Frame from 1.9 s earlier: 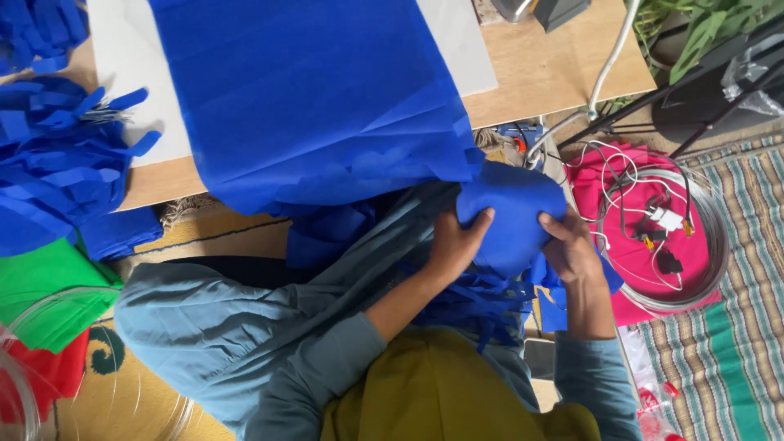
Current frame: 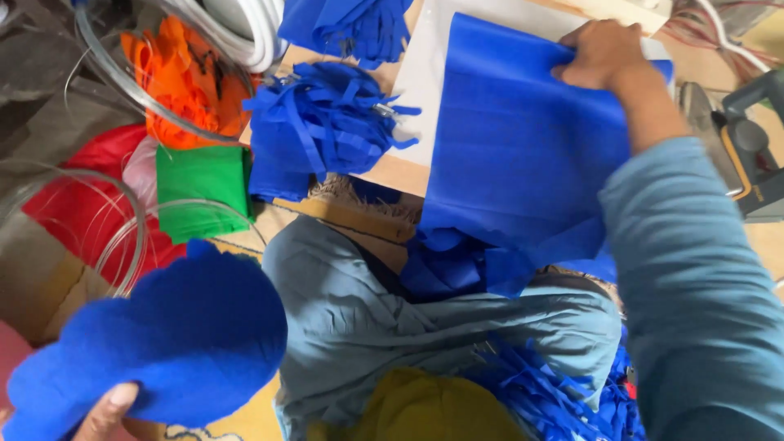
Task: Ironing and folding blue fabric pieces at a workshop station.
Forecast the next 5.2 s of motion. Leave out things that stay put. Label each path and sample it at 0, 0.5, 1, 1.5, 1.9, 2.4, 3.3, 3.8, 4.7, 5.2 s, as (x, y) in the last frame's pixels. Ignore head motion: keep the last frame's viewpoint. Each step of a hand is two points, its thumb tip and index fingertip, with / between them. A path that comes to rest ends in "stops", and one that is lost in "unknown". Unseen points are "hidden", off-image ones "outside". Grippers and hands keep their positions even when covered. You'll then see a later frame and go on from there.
stack of blue fabric petal cutouts: hidden (73, 302) (68, 224) (368, 259) (381, 282) (383, 295) (282, 82) (319, 48) (418, 78) (542, 309)
large folded blue fabric sheet: (527, 153) (453, 257) (389, 300) stops
right hand: (565, 76)/(565, 46) (416, 283)/(467, 273) (281, 375)/(263, 324) (428, 301)/(400, 256) (437, 300)/(433, 278) (428, 310)/(432, 298) (506, 335)/(514, 282) (512, 344)/(523, 294) (541, 361)/(552, 310) (671, 410)/(677, 384)

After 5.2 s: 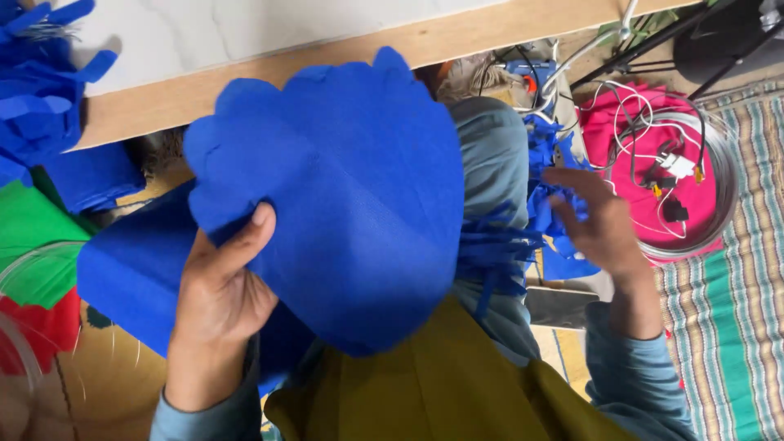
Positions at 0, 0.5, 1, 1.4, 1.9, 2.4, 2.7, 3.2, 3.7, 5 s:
stack of blue fabric petal cutouts: (337, 196) (266, 205) (269, 214) (272, 221) (263, 229) (226, 243) (224, 248) (189, 255) (147, 263) (131, 305)
bundle of blue fabric strips with wires: (492, 251) (463, 237) (462, 232) (466, 236) (490, 213) (463, 241) (459, 247) (476, 199) (446, 176) (164, 286)
left hand: (255, 225)/(255, 187) (212, 223)/(223, 189) (222, 232)/(216, 196) (227, 232)/(224, 196) (218, 237)/(218, 206) (182, 265)/(172, 238) (179, 273)/(169, 246) (141, 281)/(141, 255) (118, 315)/(119, 290) (132, 353)/(122, 355)
right hand: (552, 204)/(549, 176) (469, 268)/(475, 201) (474, 253)/(472, 220) (476, 256)/(470, 227) (491, 230)/(491, 235) (488, 249)/(471, 223) (477, 266)/(465, 232) (472, 221)/(472, 223) (448, 208)/(466, 214) (126, 289)/(150, 296)

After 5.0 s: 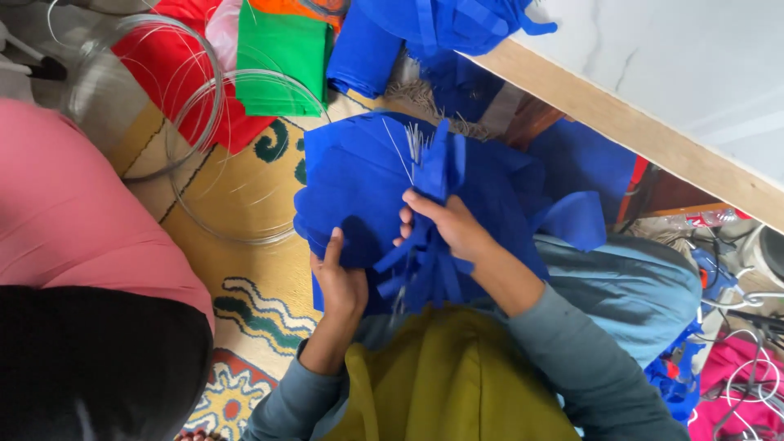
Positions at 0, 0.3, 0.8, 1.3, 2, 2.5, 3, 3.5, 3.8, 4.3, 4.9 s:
stack of blue fabric petal cutouts: (365, 196) (352, 202) (355, 187) (353, 190) (369, 191) (369, 192) (356, 169) outside outside outside outside
bundle of blue fabric strips with wires: (429, 214) (392, 181) (357, 205) (351, 219) (366, 220) (366, 223) (362, 195) outside outside outside outside
left hand: (335, 227)/(326, 222) (325, 225)/(316, 220) (331, 226)/(324, 217) (327, 235)/(331, 230) (347, 250)/(331, 229) (344, 250)/(328, 226) (325, 226)/(307, 207) (333, 17)/outside outside outside outside
right hand: (402, 192)/(403, 208) (372, 213)/(390, 215) (354, 226)/(360, 173) (375, 205)/(386, 167) (407, 192)/(408, 174) (422, 203)/(418, 189) (411, 180)/(405, 158) outside outside outside outside

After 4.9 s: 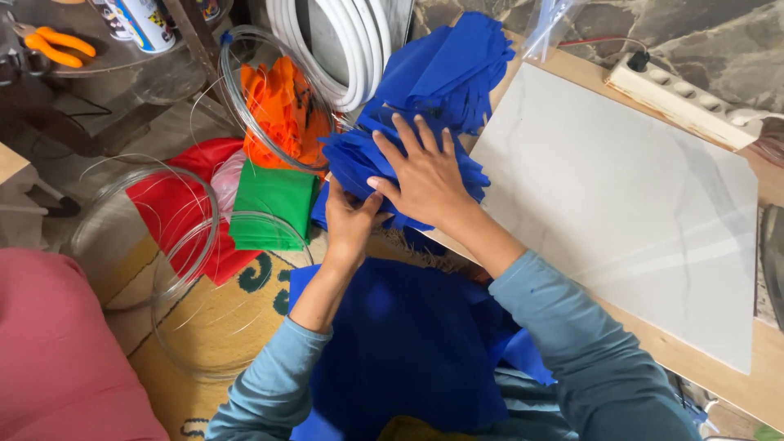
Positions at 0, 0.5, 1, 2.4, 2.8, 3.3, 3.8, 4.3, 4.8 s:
stack of blue fabric petal cutouts: (386, 165) (385, 159) (399, 178) stops
stack of blue fabric petal cutouts: (439, 64) (439, 64) (439, 64) (439, 64) (407, 36) (384, 29) (407, 38) (421, 37) (430, 34)
bundle of blue fabric strips with wires: (463, 108) (463, 108) (463, 108) (463, 108) (463, 108) (427, 67) (472, 89) (472, 89) (479, 84)
left hand: (378, 191)/(354, 170) (356, 212)/(324, 181) (341, 211)/(316, 196) (348, 67)/(369, 100) (374, 51)/(394, 68) (371, 36)/(403, 53) (406, 83)/(404, 52) (400, 67)/(405, 63) (415, 68)/(412, 58)
right hand: (373, 179)/(379, 136) (378, 174)/(379, 140) (380, 181)/(379, 145) (478, 108)/(465, 97) (487, 95)/(475, 75) (458, 50)/(428, 21) (509, 90)/(494, 63) (516, 102)/(512, 74) (432, 94)/(432, 68)

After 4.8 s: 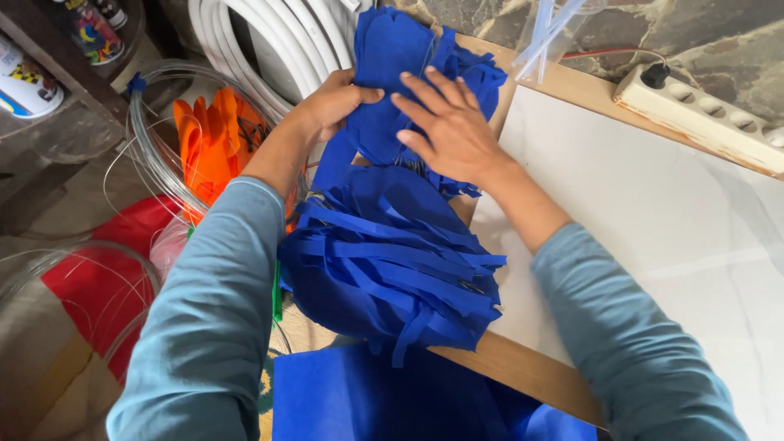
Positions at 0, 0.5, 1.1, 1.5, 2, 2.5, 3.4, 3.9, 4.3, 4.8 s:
stack of blue fabric petal cutouts: (392, 80) (386, 75) (391, 75) (387, 81) (393, 76) (450, 76) (450, 77) (392, 78) stops
bundle of blue fabric strips with wires: (459, 110) (450, 101) (454, 104) (455, 107) (457, 107) (455, 124) (454, 129) (461, 109) (457, 113) (449, 116)
left hand: (378, 97)/(373, 80) (375, 93)/(370, 84) (371, 93)/(375, 89) (367, 93)/(360, 64) (368, 93)/(369, 58) (405, 145)/(431, 99) (399, 140)/(431, 101) (364, 99)/(368, 73) (362, 97)/(355, 71) (361, 100)/(352, 74)
right hand: (403, 133)/(399, 97) (394, 142)/(396, 114) (397, 143)/(404, 119) (396, 144)/(405, 119) (397, 144)/(407, 119) (406, 149)/(421, 130) (407, 150)/(419, 131) (400, 146)/(408, 118) (422, 127)/(410, 116) (492, 79)/(478, 58)

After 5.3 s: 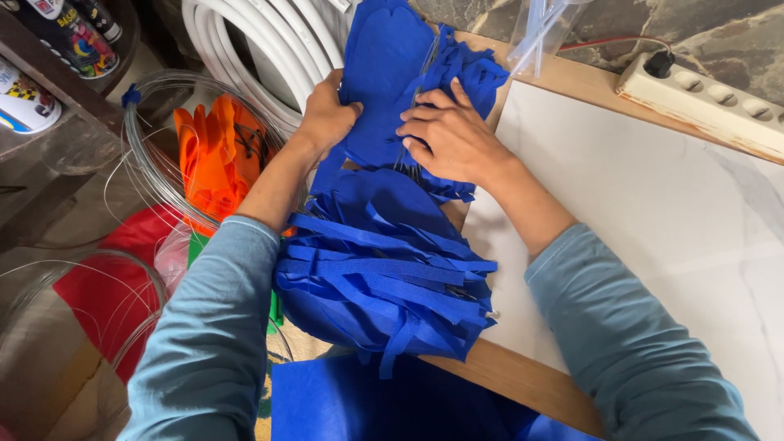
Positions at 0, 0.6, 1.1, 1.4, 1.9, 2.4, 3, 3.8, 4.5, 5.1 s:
stack of blue fabric petal cutouts: (382, 80) (380, 85) (390, 88) (393, 82) (396, 85) (397, 87) (406, 83) (401, 89) (392, 74) (336, 49)
bundle of blue fabric strips with wires: (456, 110) (457, 115) (456, 123) (454, 118) (458, 117) (459, 115) (456, 110) (475, 111) stops
left hand: (354, 111)/(352, 77) (355, 106)/(326, 47) (357, 118)/(373, 83) (361, 108)/(378, 77) (362, 106)/(368, 68) (380, 105)/(386, 80) (380, 130)/(398, 85) (372, 136)/(383, 93) (344, 108)/(366, 62) (262, 76)/(302, 19)
right hand: (411, 144)/(406, 135) (427, 123)/(411, 109) (464, 89)/(448, 74) (459, 93)/(443, 78) (457, 99)/(441, 83) (500, 78)/(505, 68) (421, 125)/(473, 62) (445, 125)/(479, 65) (451, 129)/(470, 72) (449, 133)/(467, 75)

